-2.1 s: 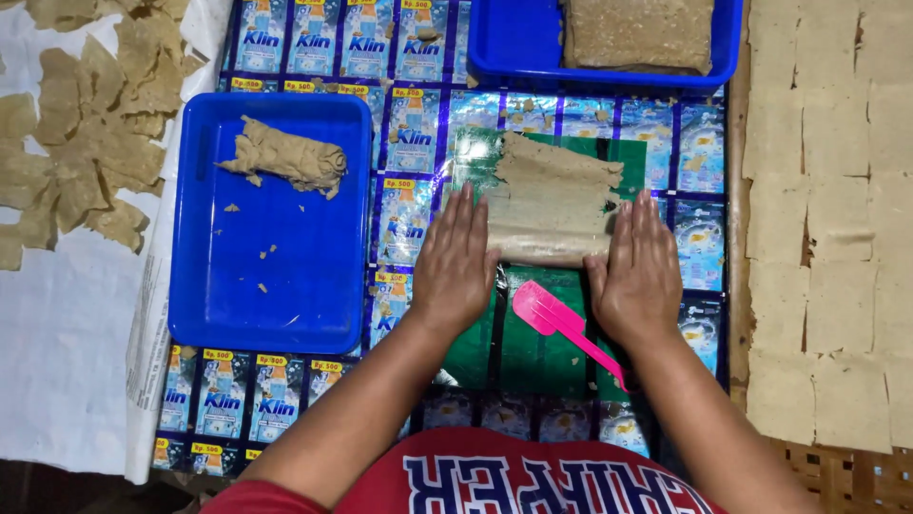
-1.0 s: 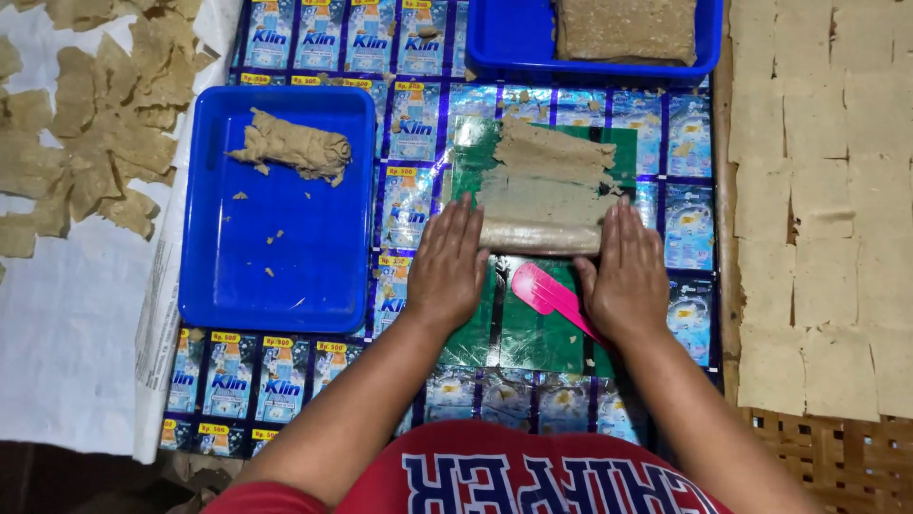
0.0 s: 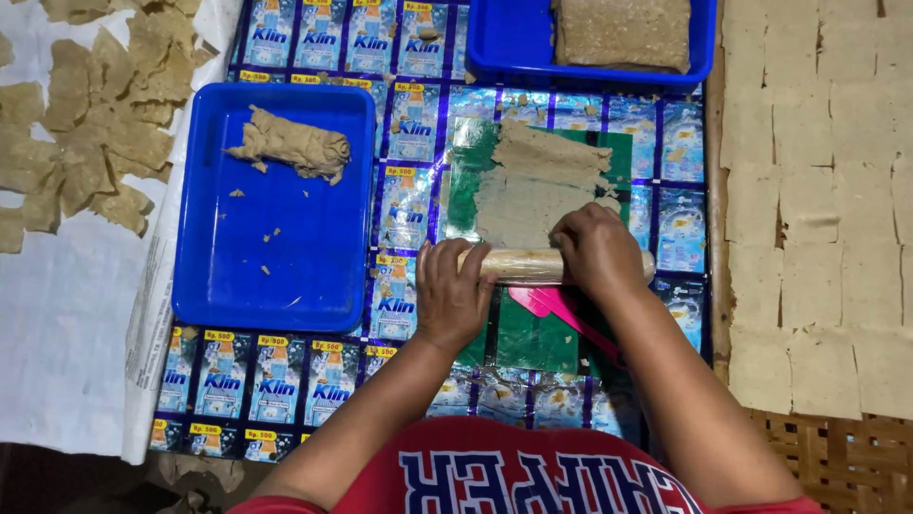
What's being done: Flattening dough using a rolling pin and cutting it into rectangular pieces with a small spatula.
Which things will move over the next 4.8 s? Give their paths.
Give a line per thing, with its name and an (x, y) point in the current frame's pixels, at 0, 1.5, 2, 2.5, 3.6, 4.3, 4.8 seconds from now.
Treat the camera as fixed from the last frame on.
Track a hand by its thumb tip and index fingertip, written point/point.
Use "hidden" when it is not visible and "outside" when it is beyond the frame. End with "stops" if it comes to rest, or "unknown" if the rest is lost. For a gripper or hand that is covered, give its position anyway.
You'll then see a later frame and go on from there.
pale rolling pin: (539, 266) (542, 234) (541, 225) (545, 203) (533, 257) (550, 219) (551, 183)
flattened tan dough: (546, 186) (548, 183) (547, 177) (549, 179) (546, 196) (547, 195) (547, 214)
left hand: (493, 276)/(485, 246) (500, 197)/(487, 153) (488, 199)/(476, 150) (496, 159)/(482, 112) (516, 161)/(531, 129) (509, 183)/(482, 201) (499, 130)/(490, 149)
right hand: (558, 238)/(560, 238) (592, 206)/(615, 168) (590, 203)/(618, 162) (593, 165)/(617, 120) (579, 172)/(587, 151) (608, 179)/(618, 200) (597, 135)/(612, 161)

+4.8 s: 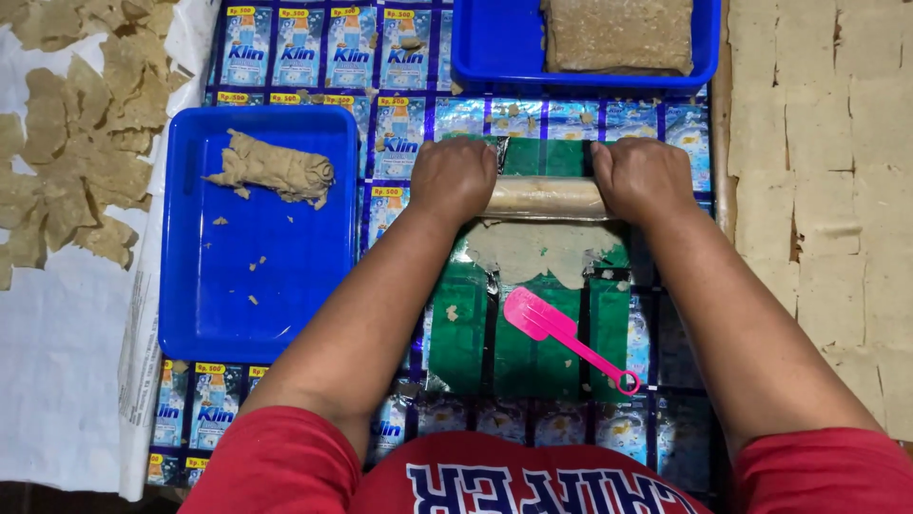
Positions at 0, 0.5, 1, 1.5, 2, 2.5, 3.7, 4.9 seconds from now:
pale rolling pin: (549, 197) (547, 208) (542, 230) (545, 181) (537, 230) (550, 264) (584, 282) (541, 210)
flattened tan dough: (545, 231) (543, 234) (542, 208) (541, 217) (539, 208) (551, 212) (558, 223) (543, 195)
left hand: (491, 146)/(482, 165) (484, 161)/(485, 102) (487, 212)/(477, 161) (487, 119)/(473, 63) (487, 214)/(475, 170) (473, 267)/(481, 226) (604, 215)/(616, 166) (489, 190)/(475, 149)
right hand: (596, 146)/(614, 172) (593, 166)/(604, 107) (591, 214)/(607, 163) (592, 111)/(620, 56) (584, 211)/(599, 162) (583, 304)/(611, 255) (597, 342)/(639, 297) (590, 184)/(611, 139)

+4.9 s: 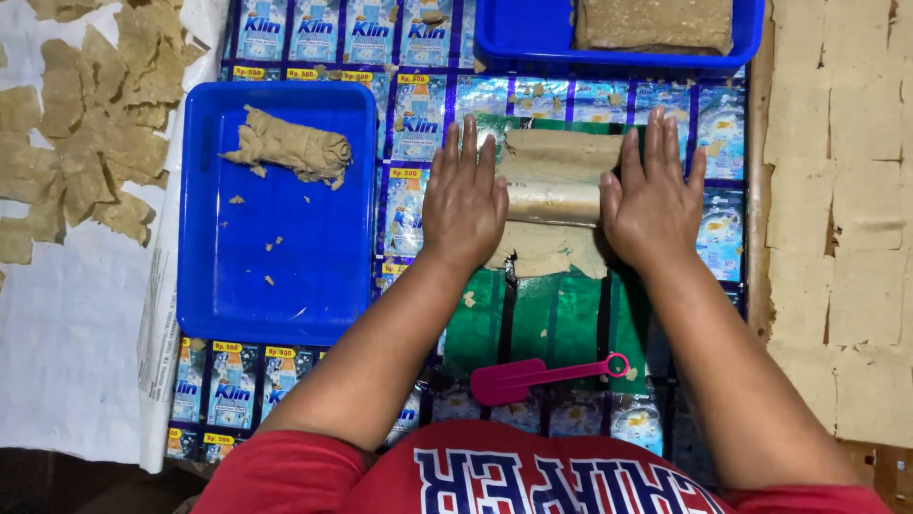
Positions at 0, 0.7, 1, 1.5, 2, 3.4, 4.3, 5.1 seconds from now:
pale rolling pin: (553, 201) (550, 216) (554, 180) (558, 241) (433, 189) stops
pink plastic spatula: (544, 377) (544, 377) (544, 377) (544, 377) (549, 345) (626, 221) (538, 272) (724, 208)
flattened tan dough: (556, 186) (555, 195) (552, 214) (562, 201) stops
left hand: (500, 180)/(487, 135) (505, 203)/(478, 153) (503, 130)/(479, 77) (493, 268)/(484, 227) (451, 277)/(409, 235) (455, 280)/(412, 238) stops
right hand: (607, 177)/(633, 129) (598, 201)/(638, 146) (601, 126)/(632, 66) (556, 328)/(578, 277) (556, 398)/(553, 364) (616, 240)/(631, 240) (525, 292)/(541, 293) (685, 216)/(696, 205)

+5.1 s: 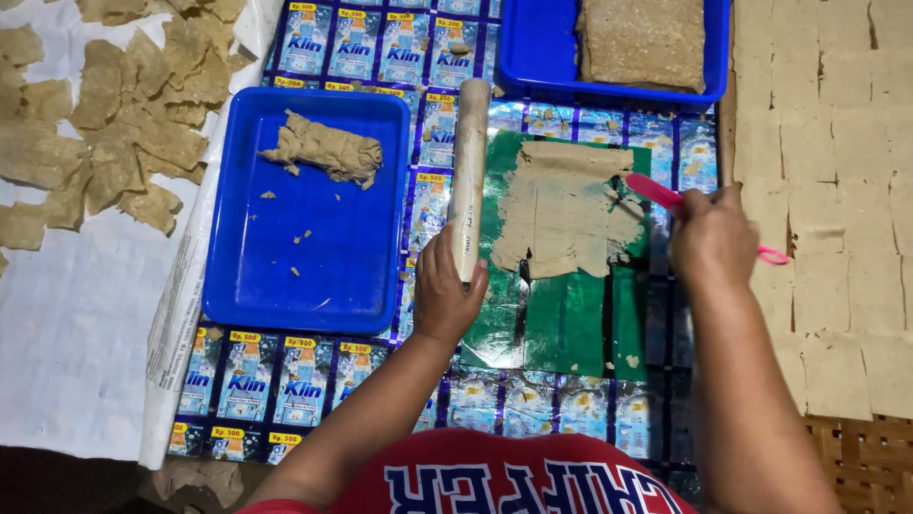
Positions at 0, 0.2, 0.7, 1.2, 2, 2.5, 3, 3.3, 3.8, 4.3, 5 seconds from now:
pink plastic spatula: (696, 213) (721, 223) (704, 211) (644, 208) (682, 249) (659, 256) (596, 252) (647, 297) (573, 287) (623, 289) (616, 265)
left hand: (482, 264)/(447, 223) (481, 263)/(445, 223) (481, 263)/(447, 223) (480, 263)/(448, 224) (481, 263)/(451, 223) (483, 263)/(449, 223) (483, 263)/(449, 222) (483, 262)/(449, 222) (490, 261)/(453, 221) (538, 308)/(550, 270) (549, 262)/(549, 243)
right hand: (668, 214)/(676, 206) (704, 224)/(709, 223) (681, 214)/(680, 211) (618, 216)/(628, 215) (661, 251)/(661, 247) (645, 265)/(638, 253) (571, 259)/(579, 255) (639, 284)/(654, 294) (572, 295)/(580, 292) (626, 296)/(632, 298) (616, 267)/(619, 275)

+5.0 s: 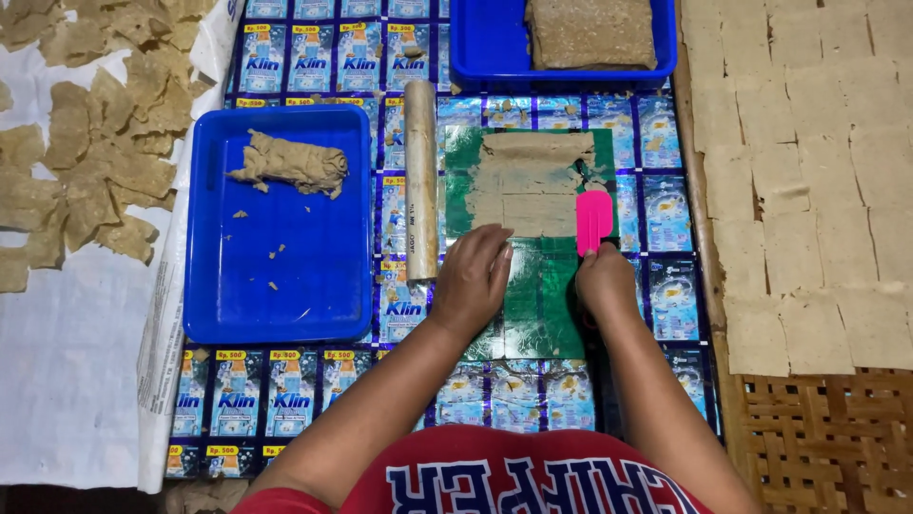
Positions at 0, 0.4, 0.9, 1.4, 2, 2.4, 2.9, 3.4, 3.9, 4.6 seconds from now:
pink plastic spatula: (591, 248) (570, 243) (563, 233) (584, 240) (578, 246) (578, 246) (578, 246) (578, 246) (578, 246) (555, 289)
rectangular dough piece: (539, 214) (547, 211) (519, 210) (516, 207) (625, 290) (849, 368) outside outside outside hidden
left hand: (508, 251)/(508, 232) (515, 197)/(531, 202) (495, 177)/(514, 200) (513, 189)/(510, 178) (583, 264)/(587, 257) (637, 311)/(646, 302) (652, 318)/(660, 308) (651, 320)/(660, 309) (608, 308)/(611, 294) (494, 294)/(460, 253)
right hand: (589, 250)/(593, 258) (566, 247)/(571, 252) (557, 262)/(576, 218) (578, 269)/(597, 235) (670, 285)/(645, 278) (861, 359)/(847, 347) outside outside (647, 278)/(656, 262) (560, 302)/(545, 280)

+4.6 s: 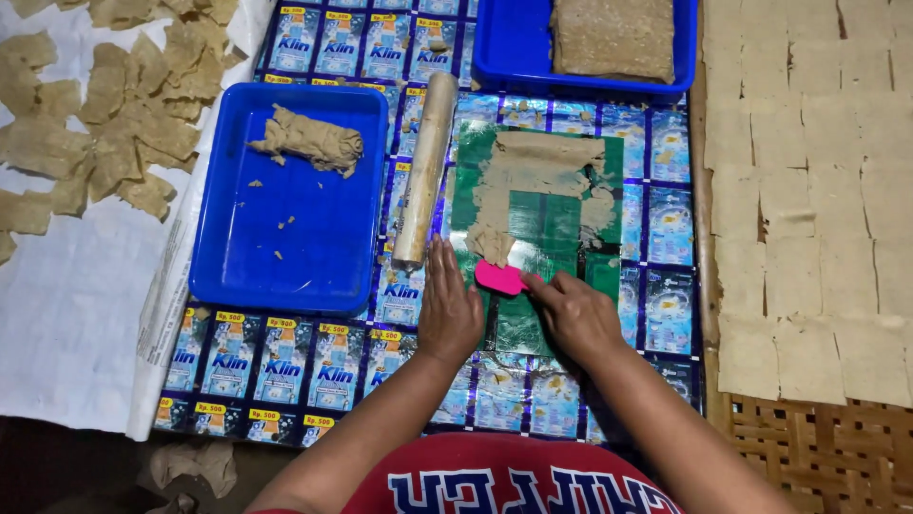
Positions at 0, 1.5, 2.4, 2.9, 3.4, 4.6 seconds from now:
pink plastic spatula: (531, 287) (600, 249) (608, 221) (622, 245) (666, 172) (656, 203)
left hand: (472, 287)/(442, 243) (470, 291)/(461, 249) (471, 293)/(463, 250) (472, 292)/(465, 249) (501, 244)/(491, 195) (529, 180)/(533, 173)
right hand: (534, 300)/(522, 277) (599, 266)/(607, 233) (602, 228)/(614, 205) (625, 249)/(622, 241) (658, 198)/(667, 169) (544, 163)/(556, 175)

